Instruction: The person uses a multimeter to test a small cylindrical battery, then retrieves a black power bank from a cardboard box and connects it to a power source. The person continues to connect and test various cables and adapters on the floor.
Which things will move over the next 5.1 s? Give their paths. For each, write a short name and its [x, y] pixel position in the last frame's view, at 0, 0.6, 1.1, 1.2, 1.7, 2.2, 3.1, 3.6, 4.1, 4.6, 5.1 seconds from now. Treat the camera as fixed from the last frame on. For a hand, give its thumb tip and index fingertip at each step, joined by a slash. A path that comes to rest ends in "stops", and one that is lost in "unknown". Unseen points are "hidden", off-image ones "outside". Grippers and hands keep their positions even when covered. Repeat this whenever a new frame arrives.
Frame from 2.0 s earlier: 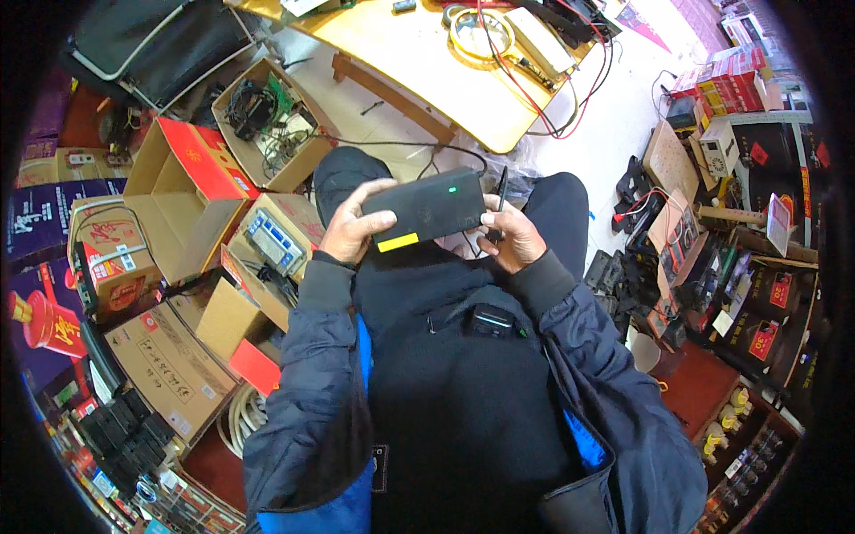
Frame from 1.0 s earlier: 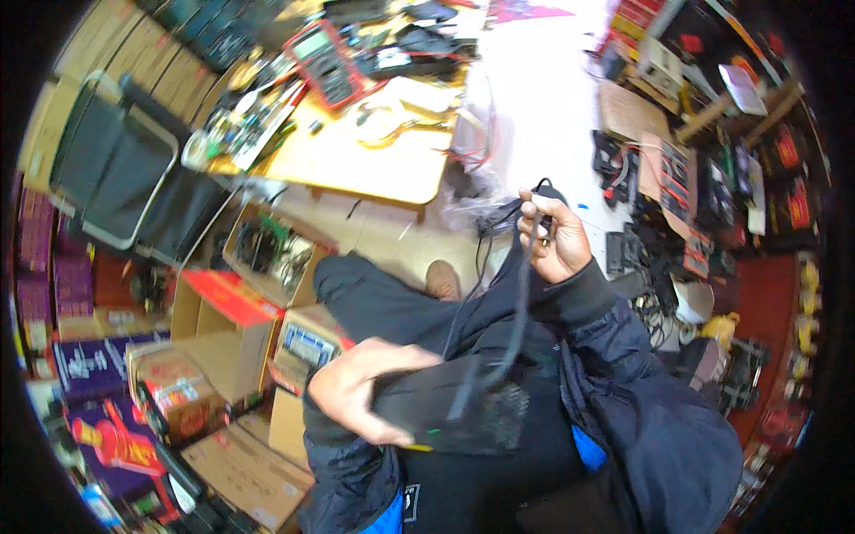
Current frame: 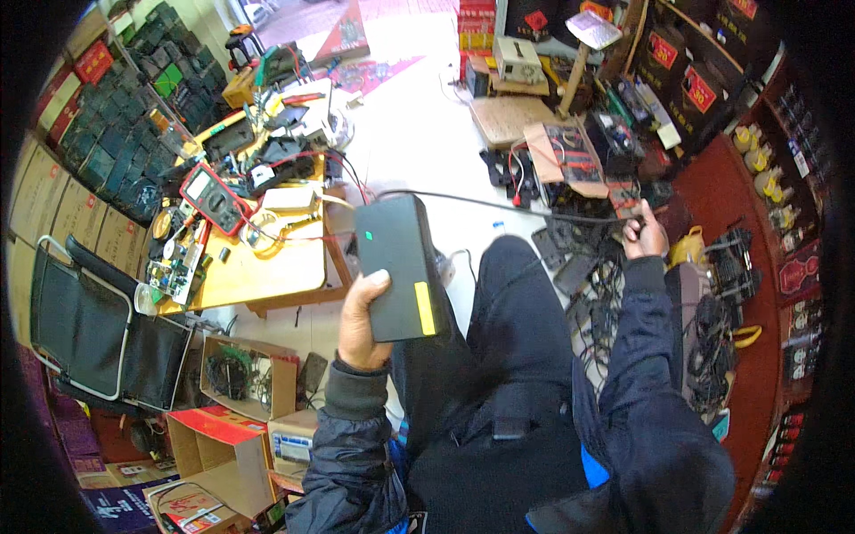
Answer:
black charger with yellow label: [398, 267] [539, 183] [640, 222] [642, 221] [581, 164] [554, 163] [510, 213] [508, 210] [518, 208] stops
black power cord with plug: [633, 220] [638, 186] [667, 249] [671, 256] [633, 231] [606, 196] [599, 209] [580, 223] [573, 241] [576, 229] [580, 212]
red connector with red and white wires: [517, 199] [517, 199] [517, 199] [517, 199] [517, 199] [517, 199] [517, 199] [517, 199] [513, 195] [518, 174] [532, 151]
left hand: [375, 278]/[399, 266] [458, 220]/[474, 222] [524, 206]/[535, 213] [532, 202]/[542, 210] [532, 190]/[532, 198] [540, 200]/[535, 203] [499, 236]/[493, 237] [489, 219]/[480, 218] [513, 198]/[509, 201] [515, 170]/[512, 170] [527, 144]/[526, 147]
right hand: [646, 201]/[642, 205] [642, 173]/[633, 152] [654, 249]/[657, 224] [659, 257]/[662, 230] [640, 211]/[631, 206] [602, 190]/[601, 186] [597, 200]/[595, 198] [570, 222]/[565, 227] [561, 242]/[559, 248] [562, 231]/[559, 229] [567, 213]/[564, 215]

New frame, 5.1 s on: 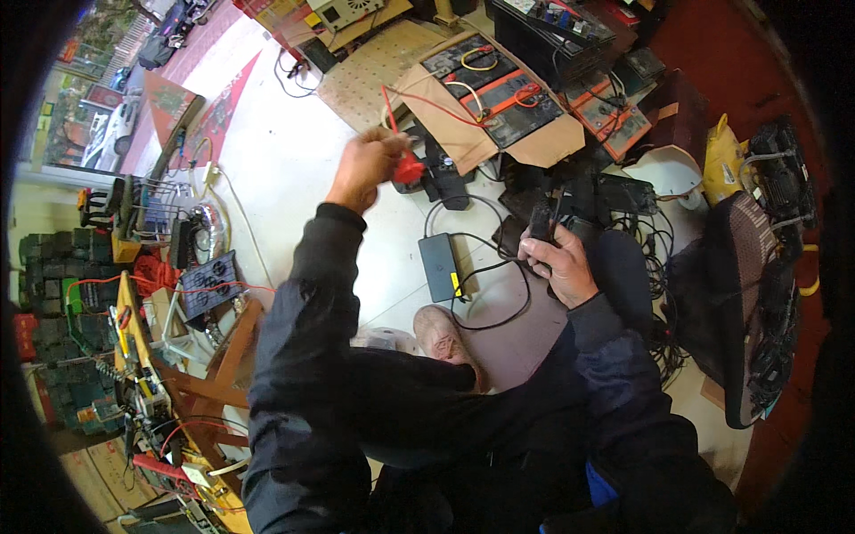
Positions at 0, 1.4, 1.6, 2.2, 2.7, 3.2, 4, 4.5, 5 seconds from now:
black power cord with plug: [552, 220] [525, 155] [530, 155] [496, 179] [497, 178] [502, 176] [493, 179] stops
red connector with red and white wires: [406, 167] [464, 156] [454, 156] [458, 155] [460, 157] [466, 162] [454, 171] [455, 182] [454, 184]
left hand: [400, 138]/[403, 139] [461, 160]/[466, 153] [431, 138]/[455, 147] [437, 145]/[457, 152] [444, 149]/[460, 154] [460, 155]/[470, 164] [424, 136]/[441, 156] [459, 147]/[472, 172] [456, 149]/[472, 174]
right hand: [528, 241]/[524, 238] [485, 194]/[476, 181] [486, 196]/[482, 189] [485, 180]/[461, 214] [486, 182]/[466, 215] [487, 183]/[478, 214] [476, 185]/[458, 218] [470, 189]/[457, 211] [468, 187]/[453, 204]

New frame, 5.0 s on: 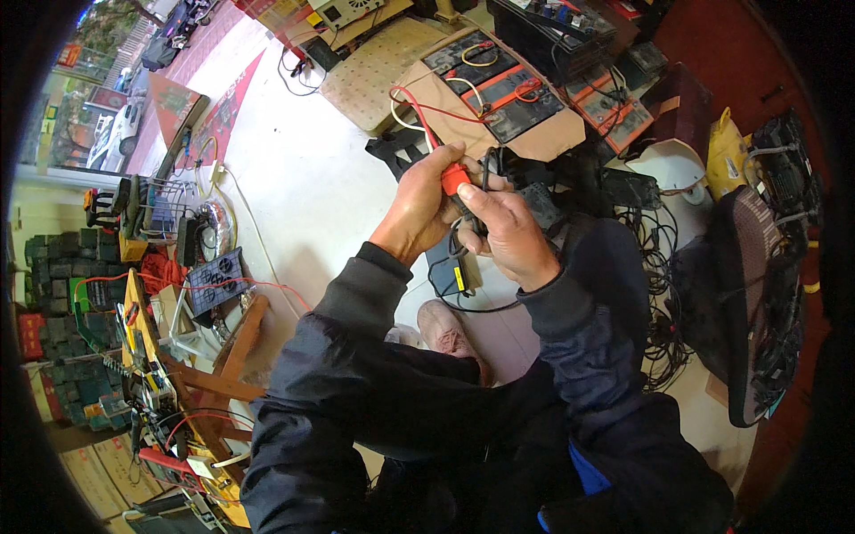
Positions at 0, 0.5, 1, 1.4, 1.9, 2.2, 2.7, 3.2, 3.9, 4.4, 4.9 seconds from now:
black power cord with plug: [489, 167] [478, 175] [470, 173] [482, 182] [524, 288] [437, 298] [405, 228] [433, 240] [440, 253] [435, 264] [413, 205]
red connector with red and white wires: [456, 179] [450, 168] [444, 171] [403, 211] stops
white power strip: [200, 467] [200, 467] [200, 467] [200, 467] [200, 467] [200, 467] [200, 467] [200, 467] [211, 472] [330, 433] [240, 323]
left hand: [454, 144]/[471, 169] [450, 141]/[464, 162] [438, 144]/[456, 165] [375, 144]/[373, 160] [375, 157]/[387, 160] [328, 191]/[344, 189] [223, 471]/[226, 463] [302, 441]/[296, 436] [257, 471]/[254, 460] [347, 449]/[364, 431] [272, 367]/[290, 359]
right hand: [466, 181]/[451, 198] [462, 189]/[452, 212] [457, 192]/[447, 213] [475, 183]/[468, 188] [549, 273]/[496, 305] [483, 276]/[426, 286] [400, 195]/[387, 214] [427, 214]/[419, 227] [438, 228]/[428, 241] [436, 243]/[424, 253] [421, 190]/[402, 191]

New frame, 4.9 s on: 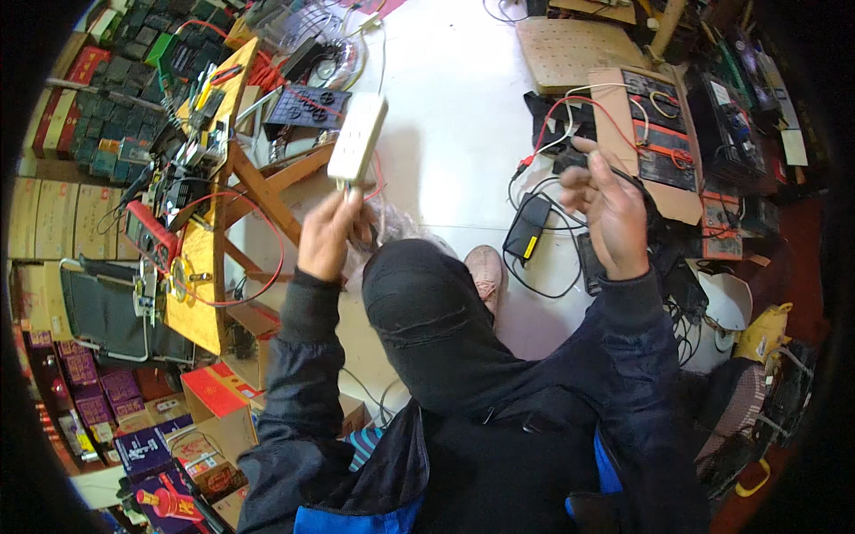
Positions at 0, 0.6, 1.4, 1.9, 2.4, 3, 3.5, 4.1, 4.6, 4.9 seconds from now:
black charger with yellow label: [528, 227] [528, 227] [528, 227] [528, 227] [528, 227] [528, 227] [528, 227] [529, 219] [547, 226] [570, 243]
black power cord with plug: [581, 160] [595, 142] [593, 162] [612, 158] [611, 172] [494, 67] [468, 68] [494, 76] [501, 75] [507, 79]
white power strip: [357, 138] [555, 122] [563, 112] [594, 106] [575, 114] [418, 58] [416, 53] [431, 59] [438, 55] [443, 55]
left hand: [352, 195]/[369, 202] [546, 110]/[552, 126] [547, 73]/[572, 99] [601, 100]/[606, 115] [592, 144]/[586, 128] [450, 54]/[433, 47] [450, 56]/[435, 50] [464, 61]/[452, 56] [473, 62]/[455, 56] [479, 63]/[460, 56]
right hand: [600, 155]/[576, 145] [571, 131]/[571, 108] [584, 156]/[584, 138] [608, 159]/[607, 143] [602, 177]/[590, 149] [621, 207]/[613, 203] [574, 237]/[572, 238] [505, 236]/[545, 235] [547, 238]/[554, 227] [594, 263]/[575, 240]

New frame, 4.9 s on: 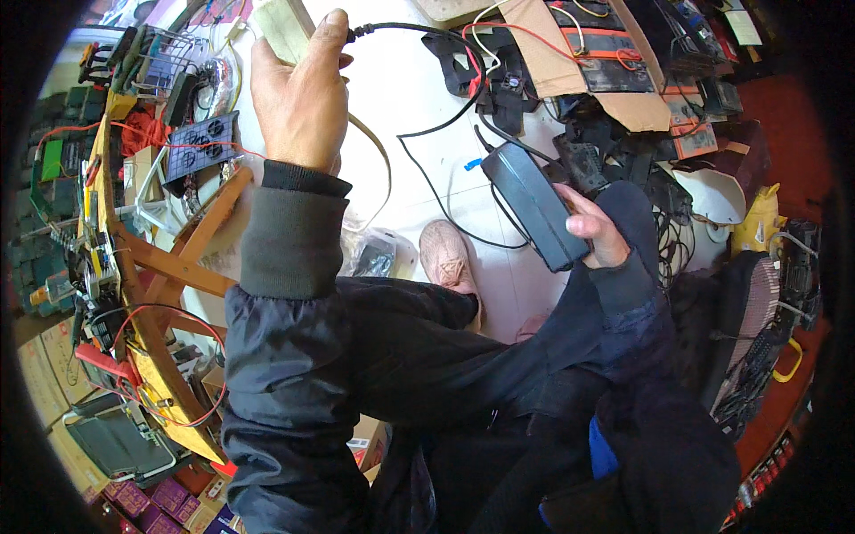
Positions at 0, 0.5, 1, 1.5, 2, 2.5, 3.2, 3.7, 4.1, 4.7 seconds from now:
black charger with yellow label: [537, 206] [644, 231] [727, 202] [694, 202] [502, 178] [498, 166] stops
black power cord with plug: [387, 27] [398, 27] [413, 28] [408, 29] [397, 24] [386, 73] [602, 118] [498, 194] [495, 204] [464, 169]
white power strip: [287, 32] [291, 34] [300, 31] [295, 34] [281, 34] [325, 55] [277, 92] [347, 202] [405, 220] [417, 190]
left hand: [338, 20]/[315, 23] [345, 19]/[320, 24] [350, 20]/[325, 26] [343, 21]/[322, 29] [330, 18]/[317, 29] [332, 28]/[347, 69] [282, 44]/[305, 80] [347, 188]/[361, 192] [399, 208]/[410, 208] [426, 189]/[416, 193]
right hand: [574, 220]/[537, 190] [679, 233]/[566, 192] [705, 202]/[621, 164] [714, 243]/[609, 183] [494, 211]/[519, 164] [496, 166]/[525, 142] [618, 92]/[574, 136] [496, 204]/[495, 195] [491, 216]/[493, 206] [465, 184]/[470, 183]

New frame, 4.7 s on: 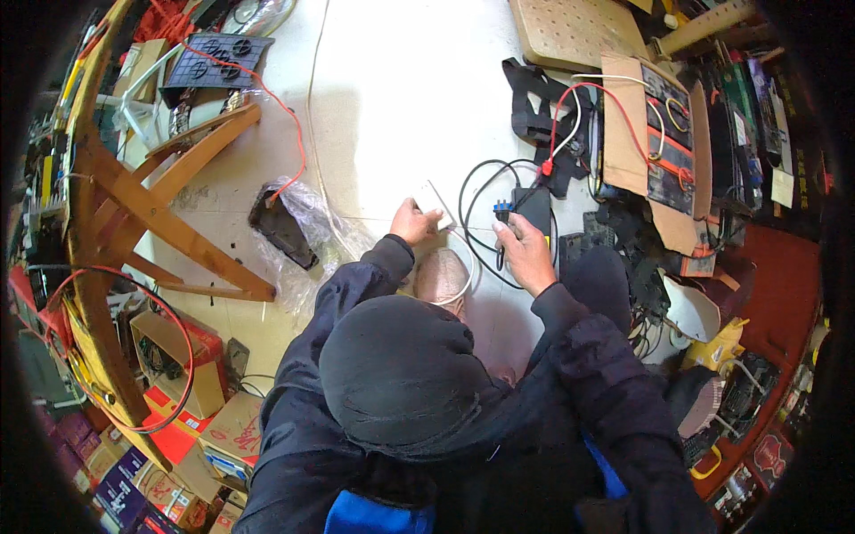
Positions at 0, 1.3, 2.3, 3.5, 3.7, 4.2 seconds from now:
black power cord with plug: [504, 214] [494, 272] [494, 272] hidden hidden hidden
white power strip: [436, 207] [465, 240] [465, 240] hidden hidden hidden
red multimeter with leads: [37, 304] [34, 327] hidden outside [101, 492] hidden
right hand: [497, 227]/[499, 226] [498, 218]/[491, 219] [584, 289]/[558, 245] unknown

